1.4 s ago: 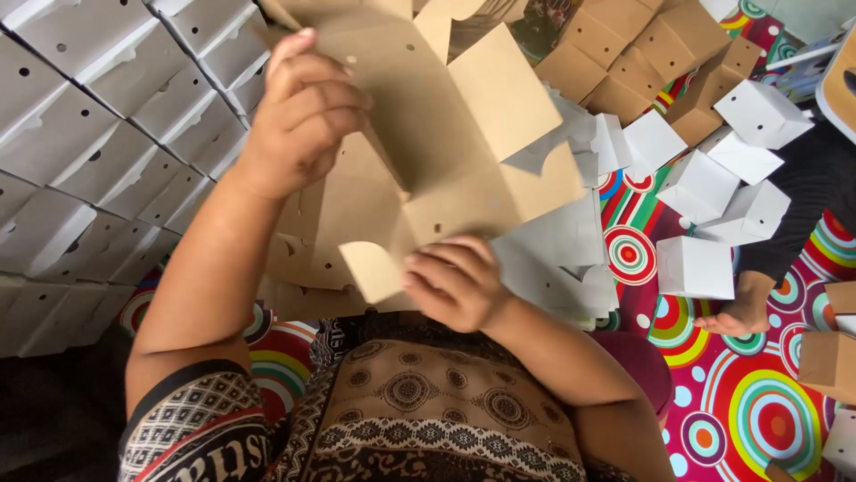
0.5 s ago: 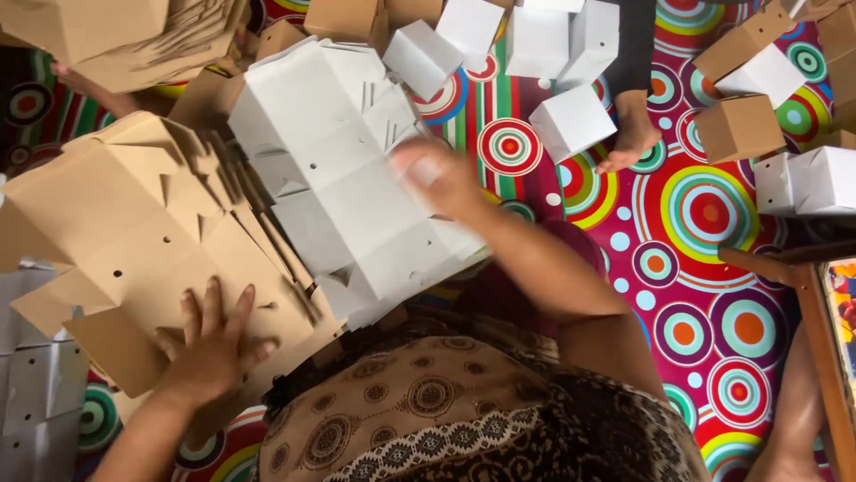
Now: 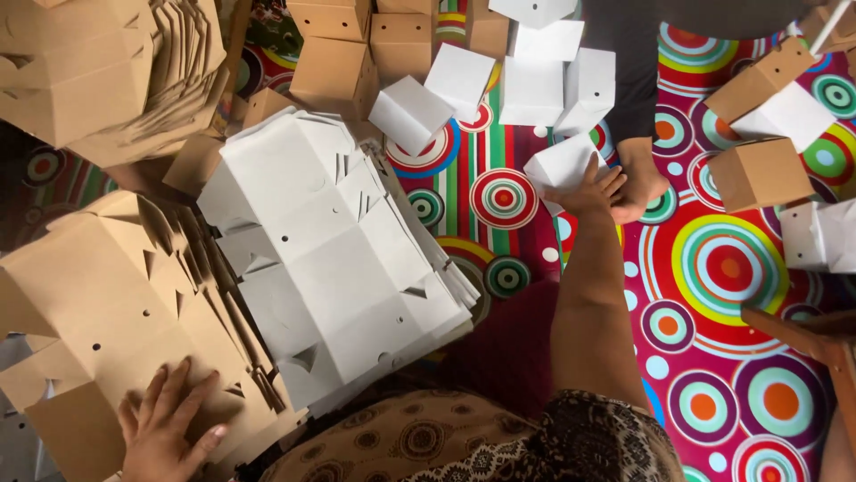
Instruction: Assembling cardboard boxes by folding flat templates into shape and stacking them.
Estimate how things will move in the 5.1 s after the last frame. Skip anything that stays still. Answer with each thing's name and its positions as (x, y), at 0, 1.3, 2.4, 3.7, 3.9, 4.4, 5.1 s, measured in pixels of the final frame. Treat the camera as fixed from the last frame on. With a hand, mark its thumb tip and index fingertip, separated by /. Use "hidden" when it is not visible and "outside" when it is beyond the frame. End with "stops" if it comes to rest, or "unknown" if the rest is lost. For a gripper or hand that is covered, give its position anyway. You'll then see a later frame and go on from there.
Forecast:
white cardboard box: (564, 166) (324, 346) (284, 328) (295, 281) (290, 277) (321, 277) (325, 263)
left hand: (227, 431)/(214, 380) (375, 366)/(280, 387) (248, 374)/(284, 323) (303, 311)/(305, 314) (296, 316)/(301, 320) (226, 266)/(219, 264) (373, 348)/(355, 280)
right hand: (543, 192)/(596, 155) (382, 335)/(378, 260) (351, 378)/(347, 355) (384, 293)/(377, 299) (387, 320)/(376, 286) (373, 382)/(348, 371) (476, 240)/(513, 171)

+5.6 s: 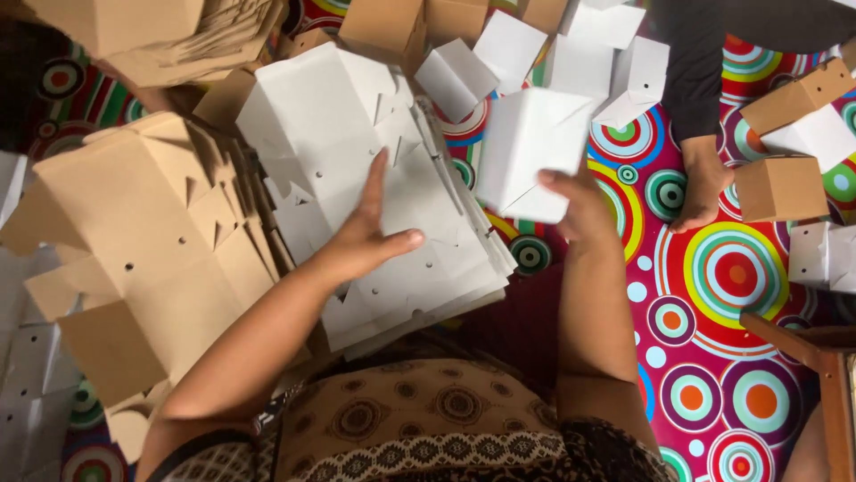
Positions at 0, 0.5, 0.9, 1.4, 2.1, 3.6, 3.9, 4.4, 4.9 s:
white cardboard box: (532, 154) (372, 223) (364, 242) (369, 251) (372, 250) (328, 213) (352, 213) (345, 188) (374, 227)
left hand: (426, 234)/(382, 146) (353, 228)/(376, 222) (378, 247)/(349, 212) (339, 238)/(363, 220) (327, 265)/(346, 241) (308, 261)/(350, 226) (374, 225)/(394, 224) (363, 235)/(364, 228) (303, 175)/(301, 185)
right hand: (542, 184)/(556, 143) (432, 255)/(416, 232) (422, 250)/(411, 243) (458, 231)/(449, 230) (486, 222)/(466, 201) (458, 220)/(469, 219) (382, 259)/(387, 237) (398, 236)/(400, 238) (494, 266)/(491, 275)

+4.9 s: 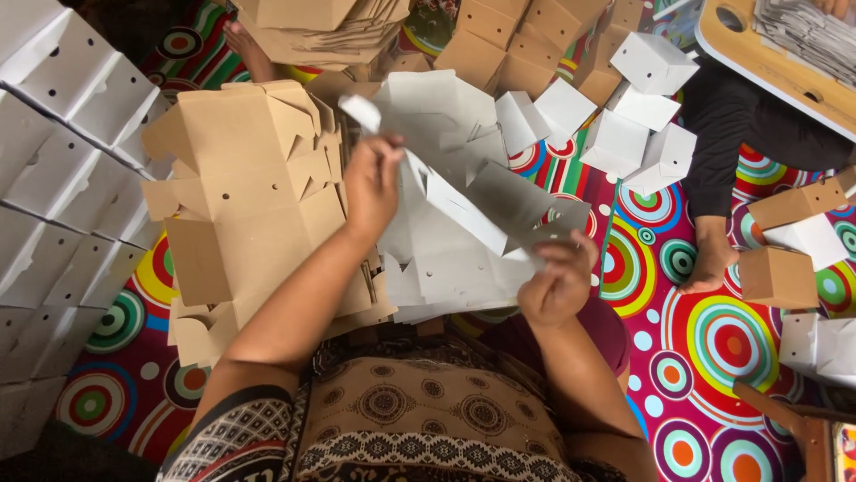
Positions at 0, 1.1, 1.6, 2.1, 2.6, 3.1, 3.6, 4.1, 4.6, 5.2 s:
white cardboard box: (468, 194) (461, 193) (437, 132) stops
white cardboard box: hidden (557, 244) (524, 234) (461, 218) (456, 233) (438, 194) (442, 183) (443, 181) (453, 189) (437, 187)
left hand: (400, 147)/(396, 156) (476, 293)/(480, 243) (509, 267)/(518, 150) (438, 250)/(413, 156) (450, 276)/(443, 190) (400, 182)/(385, 174) (395, 188)/(383, 183) (387, 180)/(411, 177) (392, 210)/(411, 193) (381, 229)/(395, 197)
right hand: (551, 260)/(544, 270) (571, 263)/(575, 226) (555, 242)/(513, 218) (509, 229)/(503, 221) (500, 249)/(492, 232) (463, 256)/(472, 250) (514, 215)/(522, 222) (498, 224)/(513, 208) (466, 233)/(486, 224) (470, 234)/(479, 234)

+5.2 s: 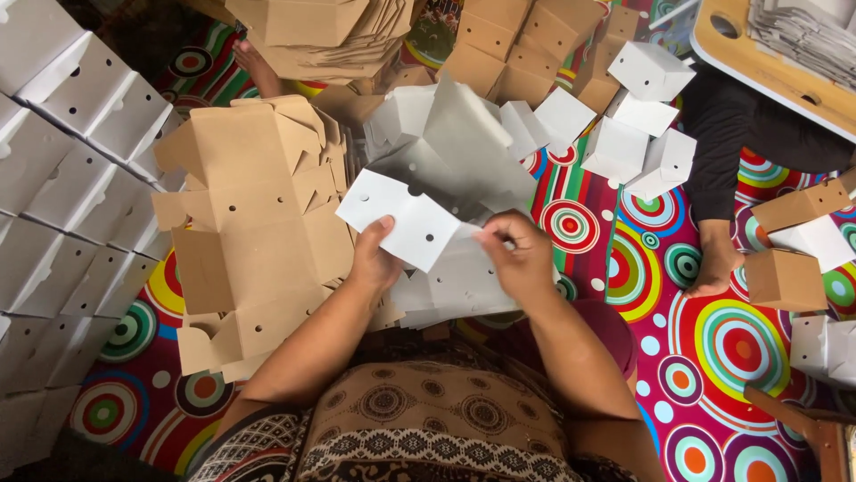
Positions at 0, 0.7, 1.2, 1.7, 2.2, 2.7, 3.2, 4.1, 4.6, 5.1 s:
white cardboard box: (439, 187) (450, 202) (454, 181) (441, 187) (444, 182) (451, 192) (473, 162) (460, 171) (441, 128) (441, 128)
white cardboard box: (524, 129) (524, 129) (524, 129) (524, 129) (524, 129) (524, 129) (524, 129) (524, 129) (528, 115) (527, 182)
left hand: (385, 230)/(399, 200) (372, 241)/(394, 199) (474, 266)/(423, 213) (438, 225)/(439, 218) (445, 225)/(436, 224) (430, 233)/(427, 227) (400, 158)/(397, 166) (465, 284)/(472, 230) (467, 286)/(476, 230) (469, 200)/(459, 156)
right hand: (471, 234)/(480, 233) (470, 260)/(471, 267) (459, 236)/(464, 217) (468, 227)/(466, 232) (466, 242)/(475, 242) (487, 244)/(485, 244) (514, 245)/(504, 241) (557, 141)/(563, 127) (516, 151)/(522, 110) (588, 199)/(572, 181)

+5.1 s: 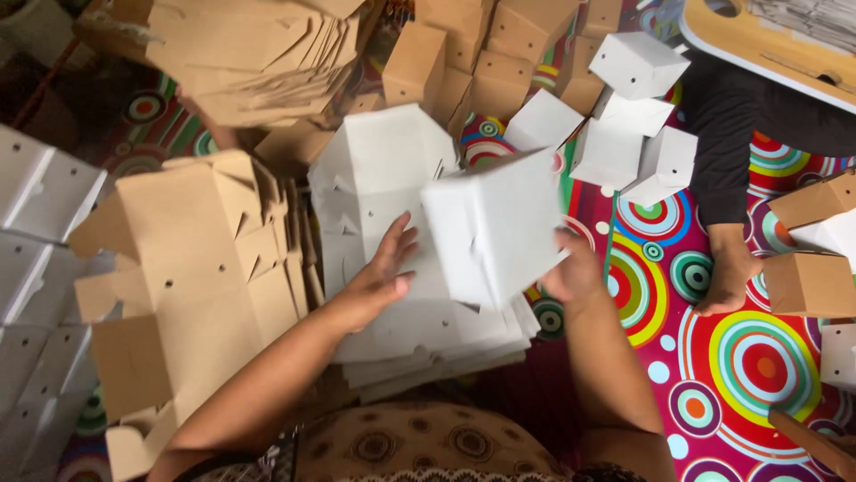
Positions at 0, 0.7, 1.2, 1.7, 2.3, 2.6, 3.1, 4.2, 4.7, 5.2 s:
white cardboard box: (495, 228) (360, 319) (368, 295) (372, 307) (356, 298) (372, 276) (378, 266) (402, 262) (414, 253) (358, 215)
white cardboard box: hidden hidden hidden hidden (535, 314) (535, 314) (535, 314) (535, 314) (532, 280) (566, 238)
left hand: (417, 286)/(410, 221) (363, 338)/(312, 255) (308, 305)/(343, 280) (322, 318)/(353, 289) (425, 361)/(316, 306) (389, 335)/(395, 304) (374, 297)/(373, 299) (318, 233)/(325, 217) (394, 337)/(388, 283) (398, 329)/(384, 278)
right hand: (561, 240)/(543, 220) (424, 321)/(406, 307) (393, 337)/(395, 337) (395, 343)/(405, 334) (384, 332)/(383, 311) (399, 313)/(398, 320) (423, 330)/(424, 300) (397, 394)/(386, 350) (526, 282)/(558, 279) (577, 257)/(611, 253)

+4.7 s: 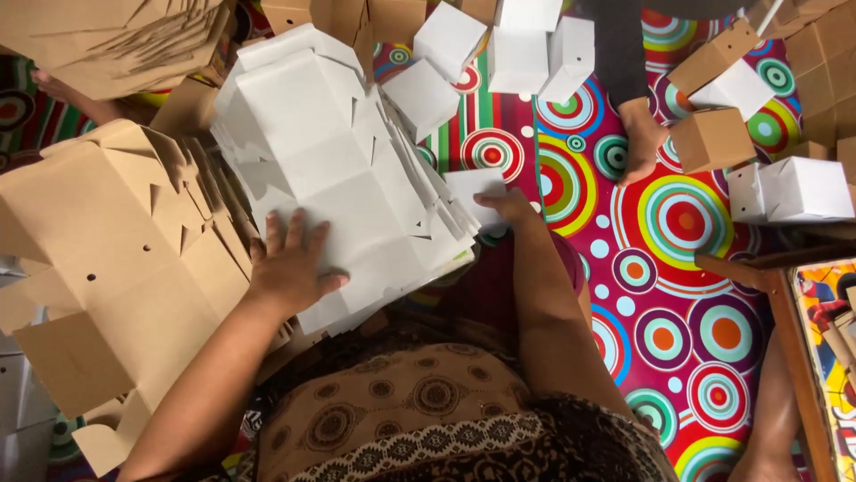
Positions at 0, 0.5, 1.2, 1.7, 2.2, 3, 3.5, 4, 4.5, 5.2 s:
white cardboard box: (334, 181) (253, 144) stops
white cardboard box: (475, 198) (494, 143) (312, 251) (325, 250) (324, 253) (293, 193) (286, 194) (251, 200) (288, 178) (289, 192)
left hand: (344, 278)/(326, 227) (343, 266)/(317, 220) (328, 278)/(263, 197) (343, 284)/(277, 215) (280, 261)/(289, 218) (234, 233)/(288, 217) (235, 246)/(278, 228) (267, 267)/(270, 232) (348, 307)/(274, 271) (279, 233)/(284, 234)
right hand: (469, 202)/(501, 193) (509, 160)/(540, 150) (366, 273)/(368, 225) (394, 234)/(394, 242) (439, 189)/(434, 181) (388, 225)/(390, 209) (357, 276)/(364, 250) (357, 295)/(376, 295) (314, 227)/(312, 228) (396, 206)/(394, 207)

